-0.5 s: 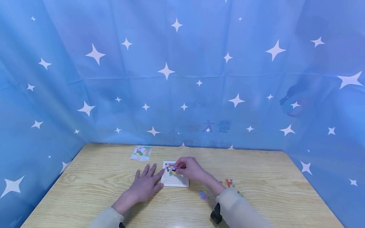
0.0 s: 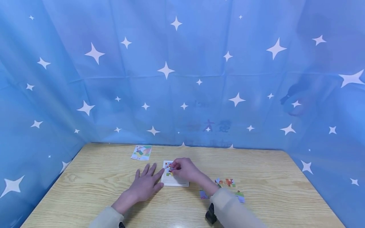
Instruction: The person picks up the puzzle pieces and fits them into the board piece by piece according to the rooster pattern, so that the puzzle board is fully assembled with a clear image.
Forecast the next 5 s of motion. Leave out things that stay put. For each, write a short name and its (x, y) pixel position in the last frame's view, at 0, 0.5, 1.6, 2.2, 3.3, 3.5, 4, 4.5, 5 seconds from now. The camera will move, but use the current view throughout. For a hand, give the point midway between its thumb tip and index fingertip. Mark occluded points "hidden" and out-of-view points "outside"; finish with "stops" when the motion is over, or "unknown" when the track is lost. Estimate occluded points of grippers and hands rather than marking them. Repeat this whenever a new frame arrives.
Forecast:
right hand: (176, 172) (174, 172) (174, 172) (174, 172) (175, 171) (178, 167) (213, 165) (224, 180) (224, 183)

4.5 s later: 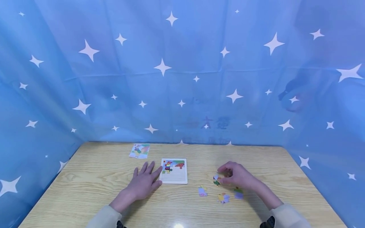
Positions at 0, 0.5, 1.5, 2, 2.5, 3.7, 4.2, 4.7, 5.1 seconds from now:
green and pale blue jigsaw piece: (217, 180) (217, 180) (217, 179) (218, 179) (218, 179) (218, 178) (218, 178) (216, 177) (211, 171)
right hand: (223, 177) (222, 180) (220, 180) (221, 180) (221, 179) (223, 179) (223, 178) (223, 175) (218, 170)

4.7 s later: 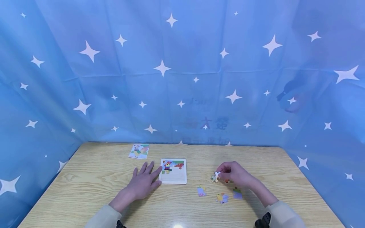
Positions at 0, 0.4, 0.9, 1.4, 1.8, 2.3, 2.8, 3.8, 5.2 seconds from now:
green and pale blue jigsaw piece: (216, 177) (210, 172) (199, 169) (191, 170) (184, 170) (179, 170) (175, 170) (172, 169) (172, 169)
right hand: (222, 175) (217, 170) (206, 168) (198, 169) (192, 169) (185, 168) (180, 167) stops

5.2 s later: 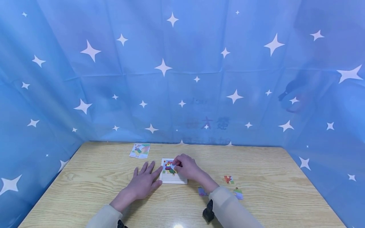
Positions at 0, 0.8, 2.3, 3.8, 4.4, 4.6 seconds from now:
orange-red jigsaw piece: (229, 179) (229, 179) (229, 180) (227, 177) (206, 166) (201, 166)
right hand: (179, 167) (178, 166) (235, 179) (234, 177) (213, 165) (208, 165)

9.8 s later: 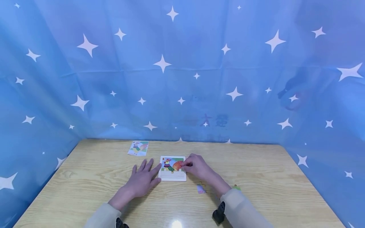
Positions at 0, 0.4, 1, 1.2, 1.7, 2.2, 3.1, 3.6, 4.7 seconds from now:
right hand: (186, 167) (186, 168) (192, 167) (200, 171) (207, 188) (207, 189) (207, 190) (208, 190) (209, 184)

